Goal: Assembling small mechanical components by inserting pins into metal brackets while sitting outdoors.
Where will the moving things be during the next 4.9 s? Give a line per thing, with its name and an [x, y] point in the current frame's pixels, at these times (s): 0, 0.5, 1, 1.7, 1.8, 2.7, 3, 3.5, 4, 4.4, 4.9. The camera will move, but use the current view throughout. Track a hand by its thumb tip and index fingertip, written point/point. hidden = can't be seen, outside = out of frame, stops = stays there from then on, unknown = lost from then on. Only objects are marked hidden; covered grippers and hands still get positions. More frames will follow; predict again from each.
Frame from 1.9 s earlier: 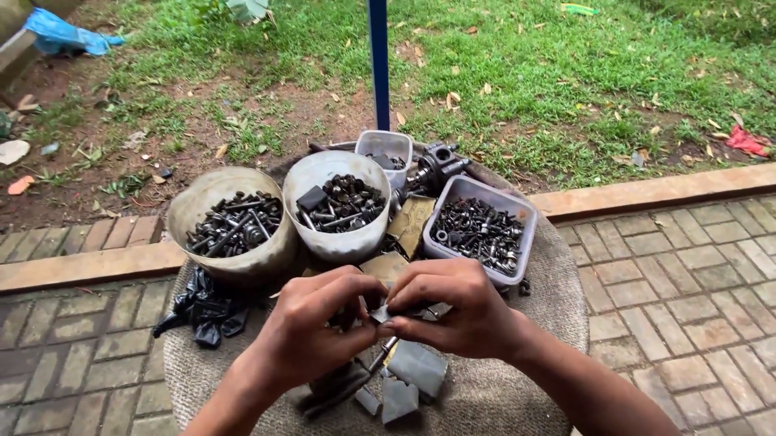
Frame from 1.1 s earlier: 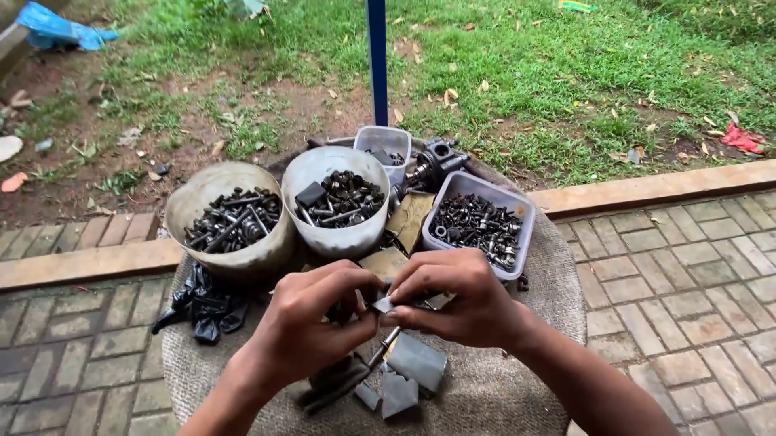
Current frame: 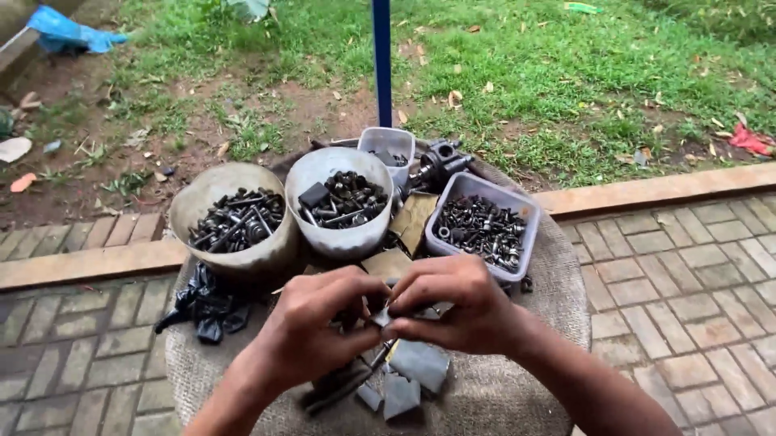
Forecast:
left hand: [399, 327]/[388, 296] [400, 328]/[387, 300] [395, 322]/[391, 298] [392, 326]/[386, 304] [382, 313]/[384, 298] [385, 316]/[382, 296] [382, 317]/[381, 302] [386, 318]/[383, 305] [390, 321]/[384, 306] [395, 320]/[388, 301] [397, 318]/[388, 293]
right hand: [386, 331]/[396, 315] [386, 331]/[396, 315] [391, 333]/[401, 316] [383, 342]/[399, 320] [393, 325]/[406, 313] [397, 328]/[405, 309] [390, 343]/[401, 319] [392, 337]/[403, 315] [396, 335]/[406, 312] [396, 320]/[403, 309] [397, 319]/[408, 308]

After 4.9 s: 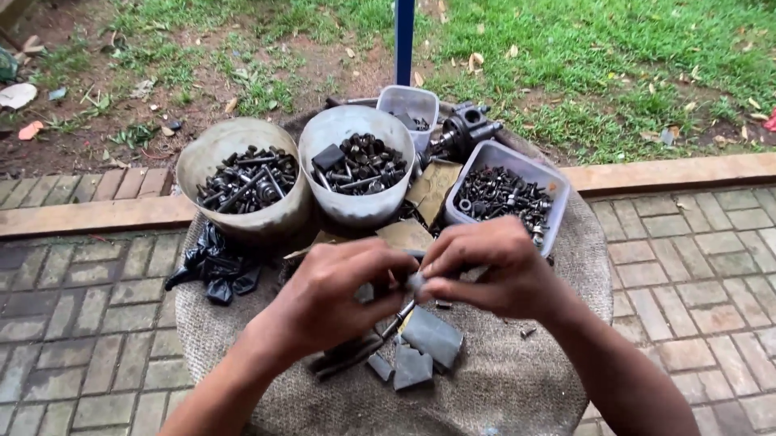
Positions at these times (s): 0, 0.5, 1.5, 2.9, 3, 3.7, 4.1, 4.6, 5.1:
small folded gray sandpaper piece: [416, 282] [416, 279] [416, 268] [411, 287] [418, 268] [417, 287] [424, 280] [419, 284] [421, 303]
left hand: [419, 293]/[412, 266] [419, 292]/[414, 266] [401, 278]/[414, 261] [403, 284]/[416, 272] [398, 279]/[411, 264] [402, 285]/[418, 267] [403, 286]/[414, 269] [415, 299]/[406, 276] [415, 306]/[411, 285]
right hand: [420, 293]/[431, 283] [418, 292]/[426, 279] [420, 274]/[434, 275] [412, 294]/[424, 295] [421, 273]/[431, 277] [419, 282]/[430, 282] [425, 288]/[436, 284] [423, 299]/[437, 285] [421, 322]/[427, 301]

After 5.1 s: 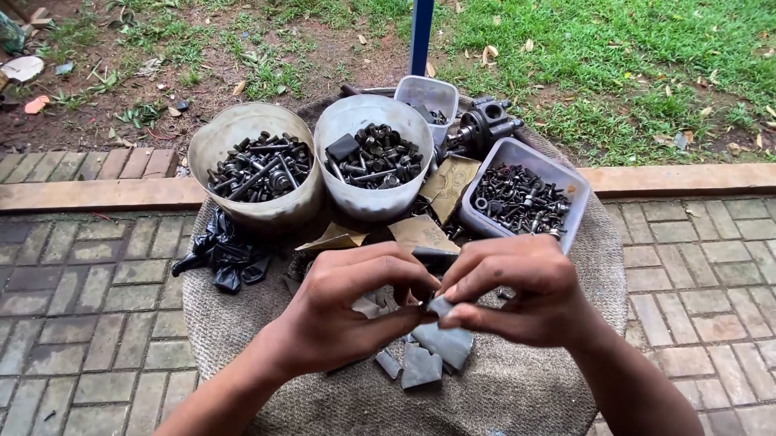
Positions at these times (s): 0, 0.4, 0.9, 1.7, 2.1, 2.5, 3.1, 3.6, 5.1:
small folded gray sandpaper piece: [441, 306] [445, 300] [450, 290] [444, 304] [447, 296] [444, 298] [443, 282] [441, 279] [447, 288]
left hand: [434, 308]/[433, 287] [435, 312]/[432, 284] [439, 320]/[431, 291] [438, 310]/[437, 291] [435, 312]/[437, 284] [434, 308]/[436, 281] [427, 299]/[427, 282] [421, 297]/[429, 274] [434, 308]/[428, 281]
right hand: [440, 326]/[447, 304] [447, 317]/[455, 298] [450, 310]/[463, 290] [443, 317]/[447, 296] [447, 310]/[452, 292] [442, 311]/[450, 294] [442, 297]/[453, 281] [443, 291]/[444, 282] [457, 291]/[458, 278]

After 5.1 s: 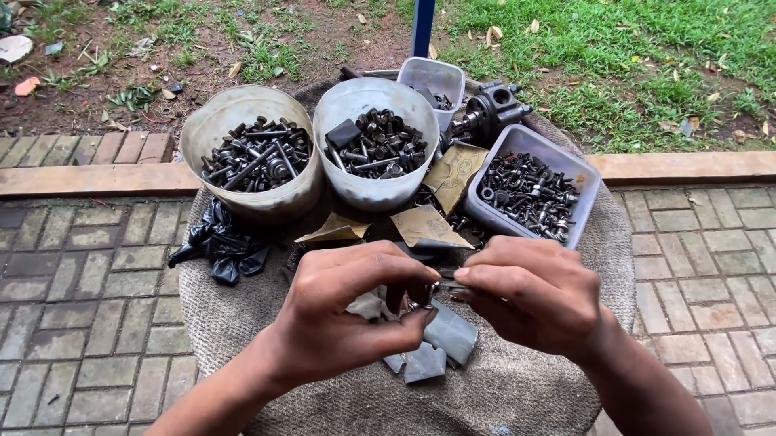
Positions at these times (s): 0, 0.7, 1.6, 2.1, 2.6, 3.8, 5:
small folded gray sandpaper piece: [452, 285] [448, 277] [462, 253] [456, 227] [437, 261] hidden hidden
small flat-headed metal pin: [430, 296] [426, 291] hidden hidden [424, 257] [441, 289] [445, 303]
left hand: [438, 306]/[433, 279] [434, 300]/[432, 276] [424, 273]/[436, 244] [432, 244]/[441, 227] [428, 261]/[425, 235] [447, 302]/[446, 271] [451, 308]/[450, 281]
right hand: [463, 288]/[463, 275] [449, 281]/[456, 269] [432, 272]/[437, 265] [440, 239]/[436, 243] [445, 264]/[427, 261] [473, 282]/[473, 294] [466, 311]/[478, 315]

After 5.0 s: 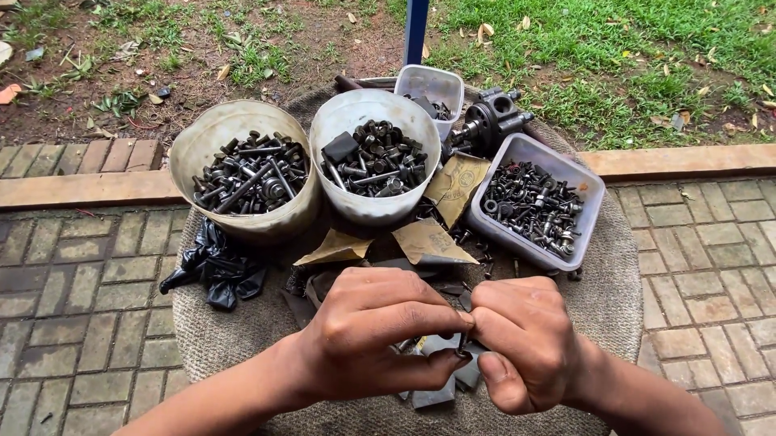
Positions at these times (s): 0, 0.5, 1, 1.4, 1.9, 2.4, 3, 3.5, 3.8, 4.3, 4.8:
small flat-headed metal pin: [463, 343] [463, 348] [463, 345] [465, 348] [463, 347] [465, 350] [464, 345] [456, 332] [449, 330] [454, 338] [459, 338]
left hand: [469, 347]/[468, 319] [468, 361]/[469, 324] [467, 346]/[467, 325] [469, 355]/[470, 326] [468, 351]/[470, 326] [469, 353]/[468, 328] [468, 349]/[467, 321] [455, 324]/[461, 311] [447, 313]/[452, 308] [448, 323]/[452, 318] [457, 331]/[466, 318]
right hand: [487, 353]/[495, 349] [500, 370]/[494, 349] [488, 354]/[501, 349] [499, 365]/[506, 354] [489, 351]/[502, 349] [494, 352]/[504, 347] [485, 357]/[501, 351] [473, 340]/[501, 344] [469, 335]/[496, 336] [471, 321]/[495, 318] [483, 344]/[506, 345]

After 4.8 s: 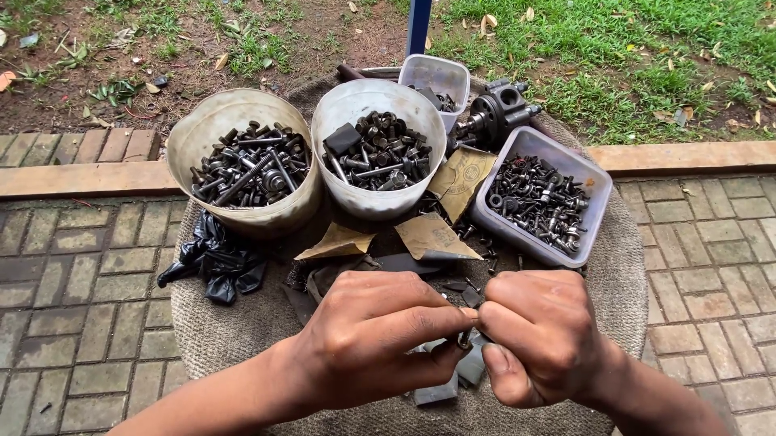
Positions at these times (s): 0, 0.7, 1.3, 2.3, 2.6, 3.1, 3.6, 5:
small folded gray sandpaper piece: hidden hidden hidden hidden [510, 330] [487, 357] [476, 346] [476, 343]
left hand: [463, 331]/[473, 318] [464, 332]/[472, 316] [467, 342]/[472, 316] [472, 347]/[474, 321] [472, 351]/[466, 320] [471, 356]/[467, 323] [462, 354]/[463, 321] [466, 359]/[467, 321]
right hand: [490, 344]/[512, 345] [483, 349]/[510, 344] [490, 346]/[515, 346] [494, 350]/[507, 344] [515, 346]/[487, 335] [499, 376]/[481, 344] [470, 364]/[481, 328] [467, 354]/[485, 334]

